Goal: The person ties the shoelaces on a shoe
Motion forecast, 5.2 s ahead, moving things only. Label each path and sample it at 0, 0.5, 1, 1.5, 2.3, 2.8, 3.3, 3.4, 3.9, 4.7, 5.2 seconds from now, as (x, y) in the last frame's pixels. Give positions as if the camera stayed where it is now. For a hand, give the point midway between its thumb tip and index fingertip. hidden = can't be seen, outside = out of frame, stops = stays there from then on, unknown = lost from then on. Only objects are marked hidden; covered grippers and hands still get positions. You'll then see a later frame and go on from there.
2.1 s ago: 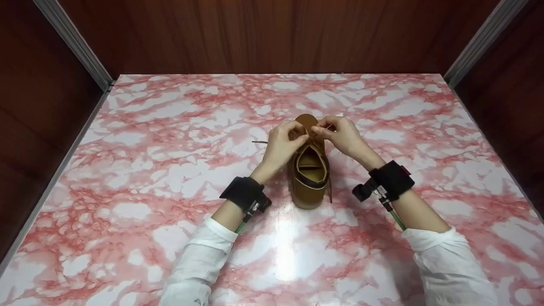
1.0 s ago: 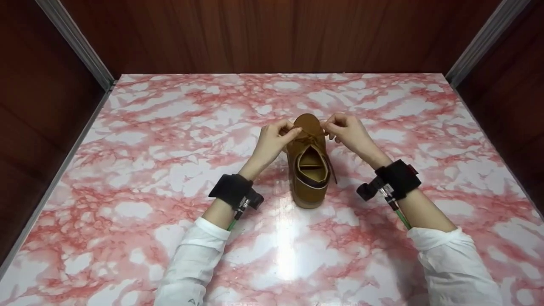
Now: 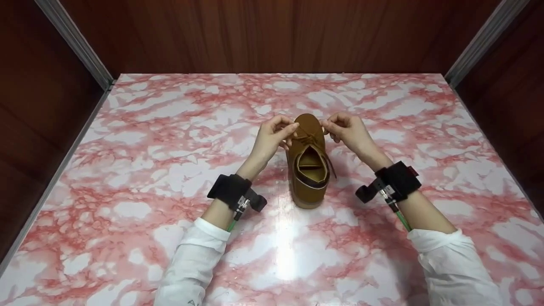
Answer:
left hand: (297, 124) (293, 126) (295, 134) (296, 144) (291, 154) (287, 159) unknown
right hand: (332, 123) (334, 122) (336, 123) (338, 123) (339, 123) (339, 124) (341, 124) (341, 123) (341, 123) (345, 125) (345, 125)

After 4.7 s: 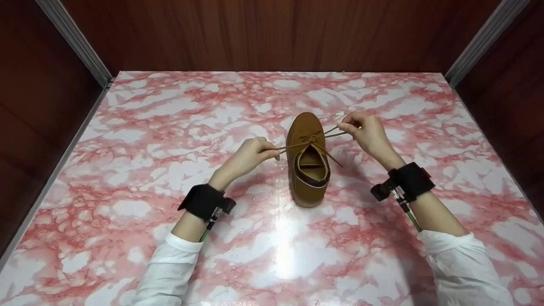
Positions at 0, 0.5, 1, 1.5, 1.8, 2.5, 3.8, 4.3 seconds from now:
left hand: (283, 154) (280, 157) (279, 157) (277, 157) (276, 158) (275, 158) (274, 157) (283, 131)

